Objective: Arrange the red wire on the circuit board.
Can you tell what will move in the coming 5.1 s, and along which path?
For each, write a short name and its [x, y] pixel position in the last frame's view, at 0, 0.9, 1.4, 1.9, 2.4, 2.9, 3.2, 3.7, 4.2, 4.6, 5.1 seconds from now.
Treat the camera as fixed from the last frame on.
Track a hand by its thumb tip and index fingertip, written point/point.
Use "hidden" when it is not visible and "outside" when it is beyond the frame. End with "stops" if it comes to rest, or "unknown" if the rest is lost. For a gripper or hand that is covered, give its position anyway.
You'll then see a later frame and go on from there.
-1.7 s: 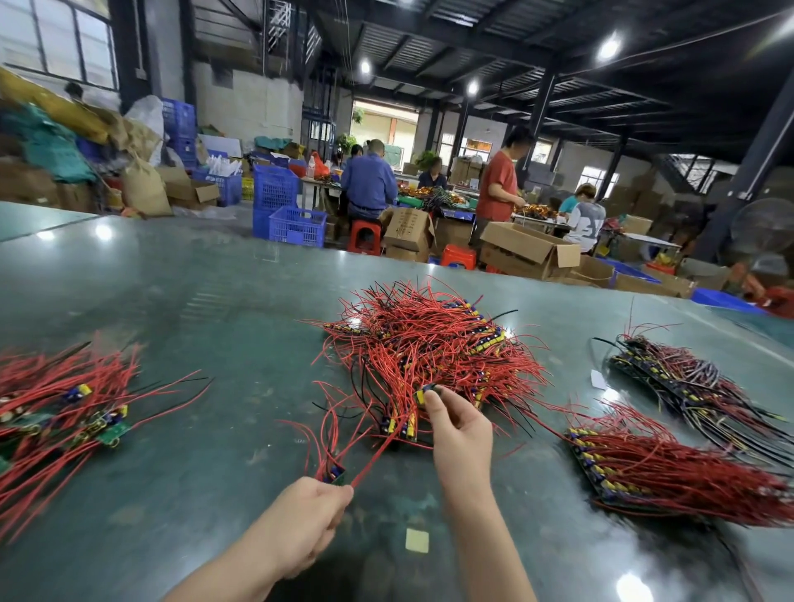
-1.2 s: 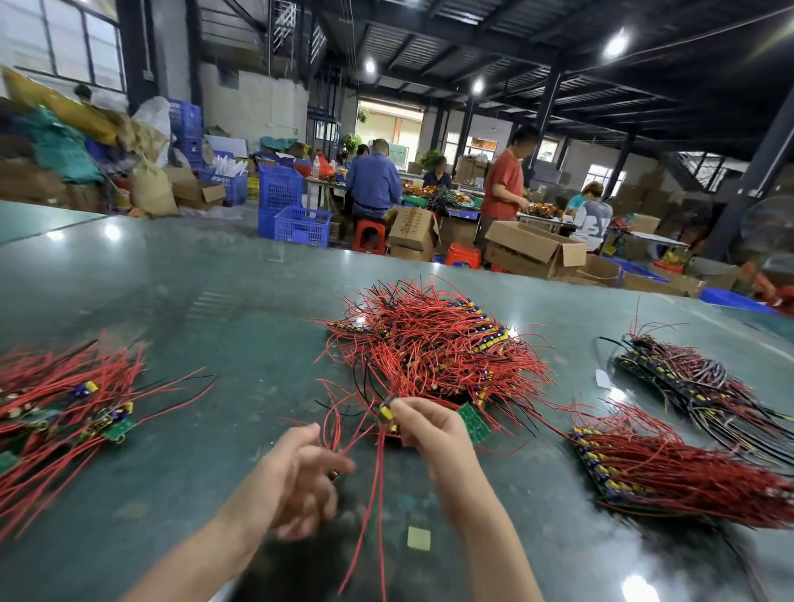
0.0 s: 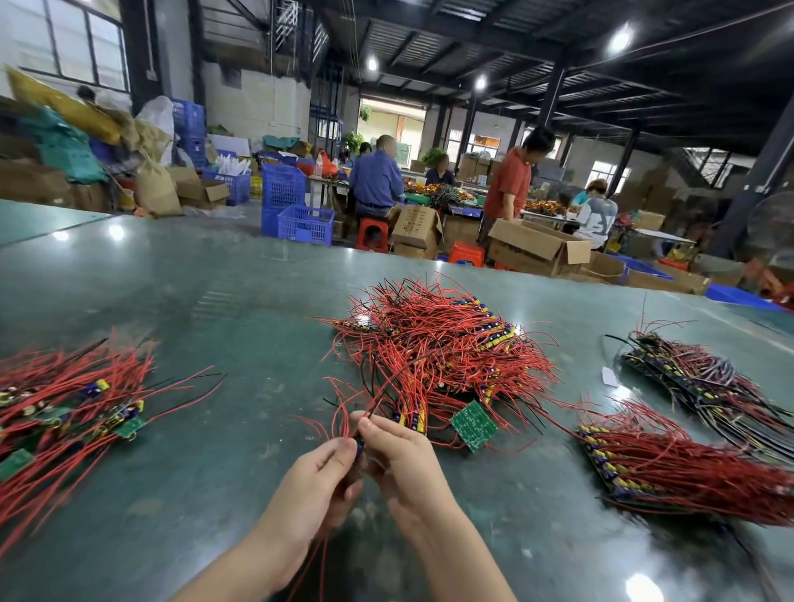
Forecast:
small circuit board with red and black wires: [357, 447] [346, 461] [344, 469] [351, 472] [320, 445] [234, 427] [185, 417] stops
small circuit board with red and black wires: [347, 466] [347, 466] [347, 466] [347, 466] [347, 466] [344, 471] [336, 479] [340, 420] [343, 422] [346, 432] [345, 437]
small circuit board with red and black wires: [341, 473] [341, 473] [341, 473] [341, 473] [341, 473] [334, 481] [329, 485] [333, 433] [330, 425] [330, 429] [328, 435]
small circuit board with red and black wires: hidden hidden hidden hidden hidden [324, 491] [322, 491] [325, 447] [320, 432] [314, 429] [311, 432]
left hand: [356, 439]/[365, 467] [341, 442]/[334, 491] [362, 459]/[335, 490] [367, 460]/[354, 504] [329, 428]/[346, 448] [171, 406]/[162, 380] [325, 449]/[306, 487] [321, 437]/[334, 437] [313, 421]/[324, 416] [330, 447]/[332, 425] [328, 458]/[338, 433]
right hand: [349, 425]/[341, 420] [361, 418]/[358, 418] [404, 404]/[397, 407] [442, 399]/[438, 405] [437, 383]/[416, 389] [345, 442]/[345, 446] [337, 458]/[335, 453] [351, 436]/[344, 423] [341, 439]/[340, 421] [331, 448]/[338, 432] [334, 444]/[332, 450]

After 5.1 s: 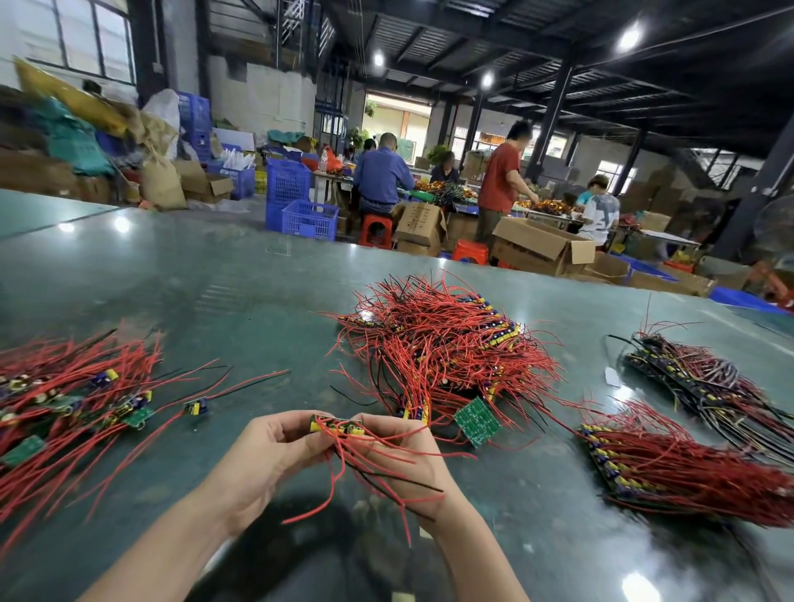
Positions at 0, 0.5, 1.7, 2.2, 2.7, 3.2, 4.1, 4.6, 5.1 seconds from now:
small circuit board with red and black wires: [354, 429] [387, 404] [353, 448] [349, 453] [320, 472] [340, 468] [335, 473] [323, 456] [326, 428]
small circuit board with red and black wires: [336, 427] [328, 436] [330, 504] stops
small circuit board with red and black wires: [319, 425] [314, 432] [331, 514] stops
left hand: [336, 449]/[345, 425] [326, 443]/[324, 425] [350, 462]/[362, 448] [361, 470]/[365, 455] [342, 469]/[342, 477] [363, 450]/[347, 483] [358, 459]/[344, 484] [343, 432]/[341, 461] [328, 411]/[344, 412]
right hand: [341, 436]/[339, 442] [374, 413]/[371, 400] [348, 417]/[341, 414] [345, 435]/[342, 433] [359, 421]/[359, 436] [401, 400]/[393, 418] [422, 389]/[407, 403] [437, 374]/[402, 384] [327, 443]/[333, 469]

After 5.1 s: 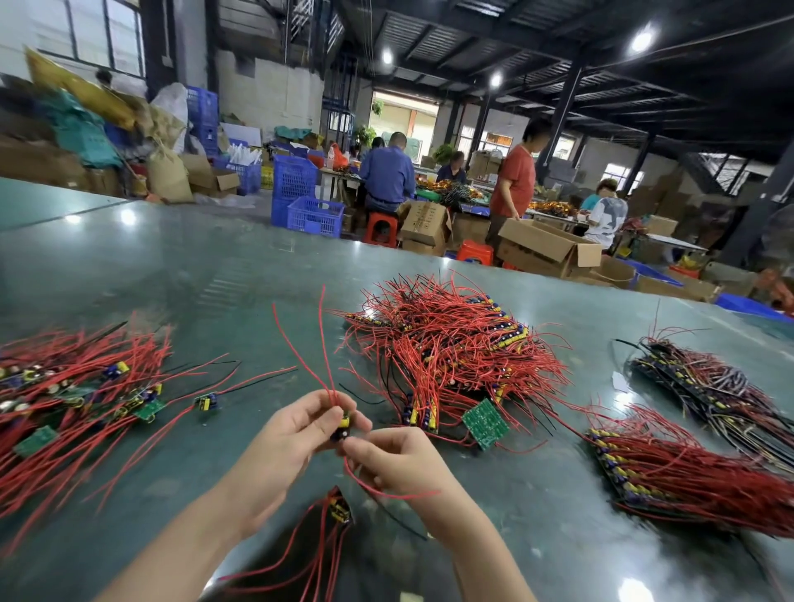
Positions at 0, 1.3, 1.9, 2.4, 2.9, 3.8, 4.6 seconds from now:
small circuit board with red and black wires: [340, 427] [312, 403] [279, 388] [262, 378] [276, 384] [279, 391] [253, 383]
left hand: [341, 410]/[355, 411] [311, 391]/[317, 380] [273, 372]/[276, 360] [255, 363]/[257, 357] [273, 367]/[278, 369] [275, 375]/[272, 375] [250, 371]/[248, 376]
right hand: [338, 441]/[344, 468] [336, 457]/[318, 453] [332, 472]/[316, 469] [323, 457]/[315, 476] [330, 433]/[324, 471] [333, 440]/[316, 471] [325, 442]/[313, 465]

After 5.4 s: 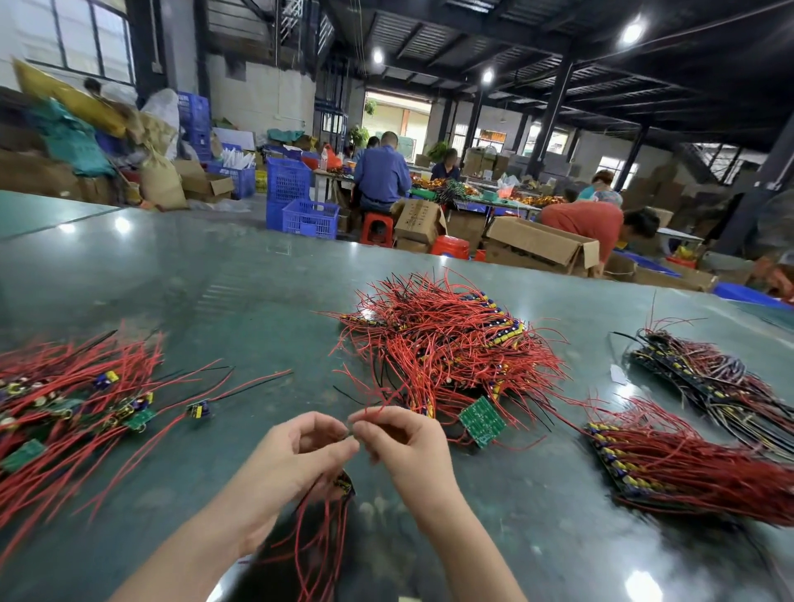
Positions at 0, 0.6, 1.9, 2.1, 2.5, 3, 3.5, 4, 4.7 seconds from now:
small circuit board with red and black wires: [349, 434] [383, 417] [365, 435] [369, 433] [351, 450] [347, 434] [329, 426] [311, 410] [175, 406]
small circuit board with red and black wires: [344, 482] [344, 482] [344, 482] [344, 482] [344, 482] [344, 482] [344, 482] [344, 482] [331, 467]
small circuit board with red and black wires: [345, 490] [345, 490] [345, 490] [345, 490] [345, 490] [345, 490] [345, 490] [345, 490] [327, 477]
left hand: [361, 454]/[352, 442] [335, 433]/[343, 448] [314, 462]/[297, 503] [320, 462]/[302, 503] [308, 450]/[320, 452] [351, 440]/[349, 437] [350, 433]/[313, 441] [331, 413]/[306, 425] [323, 444]/[333, 429]
right hand: [352, 426]/[346, 422] [404, 394]/[390, 410] [424, 402]/[411, 411] [436, 396]/[423, 402] [409, 390]/[402, 404] [415, 385]/[406, 395] [407, 391]/[399, 398] [406, 392]/[395, 392] [346, 462]/[334, 427]

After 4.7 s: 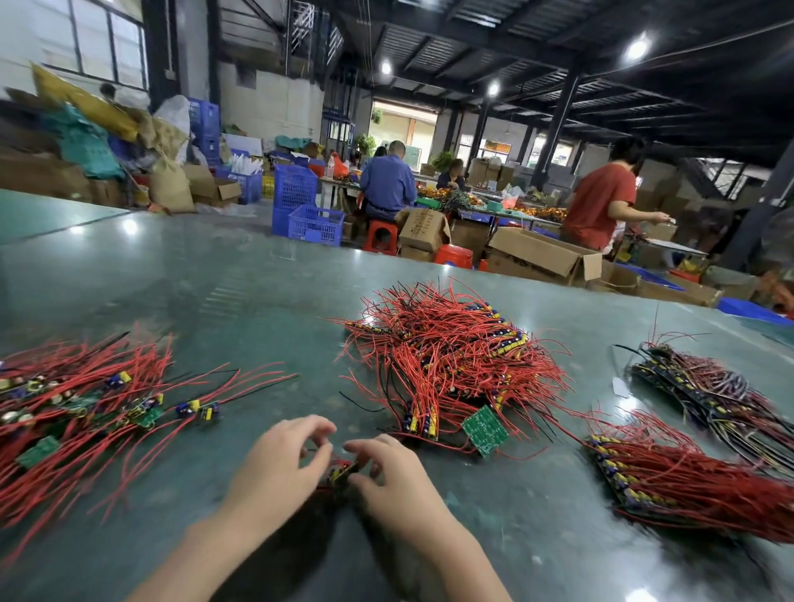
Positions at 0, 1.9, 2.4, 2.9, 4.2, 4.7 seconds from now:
small circuit board with red and black wires: [342, 470] [359, 431] [356, 435] [352, 438] [357, 432] [392, 413]
small circuit board with red and black wires: [337, 480] [344, 428] [343, 433] [342, 435] [342, 434] [322, 481]
right hand: [350, 467]/[340, 433] [346, 442]/[348, 438] [348, 449]/[343, 444] [352, 452]/[346, 448] [352, 437]/[350, 405] [386, 418]/[386, 376]

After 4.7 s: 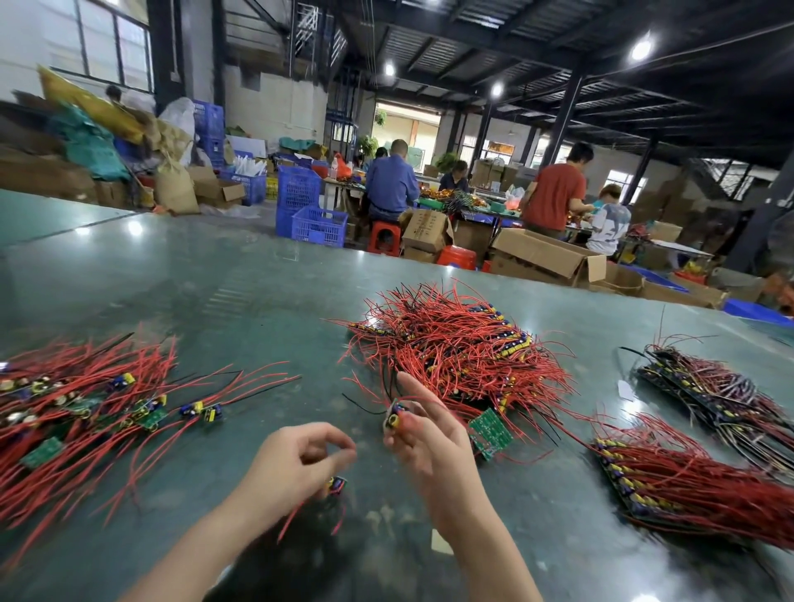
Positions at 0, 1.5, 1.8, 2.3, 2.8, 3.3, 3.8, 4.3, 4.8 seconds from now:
small circuit board with red and black wires: [396, 417] [370, 446] [372, 443] [386, 438] [407, 427] [414, 419] [343, 293] [304, 253] [304, 253]
small circuit board with red and black wires: [334, 485] [334, 485] [334, 485] [334, 485] [334, 485] [334, 485] [334, 485] [321, 477] [352, 438]
left hand: [356, 452]/[356, 458] [368, 457]/[384, 463] [372, 447]/[388, 461] [371, 450]/[389, 475] [363, 445]/[370, 482] [323, 422]/[329, 469] [324, 449]/[335, 457] [323, 476]/[347, 462] [368, 441]/[370, 444]
right hand: [389, 421]/[389, 378] [380, 419]/[367, 421] [391, 407]/[376, 403] [401, 406]/[389, 409] [430, 399]/[418, 398] [446, 395]/[436, 393] [377, 309]/[370, 322] [378, 413]/[360, 403] [362, 433]/[359, 422]

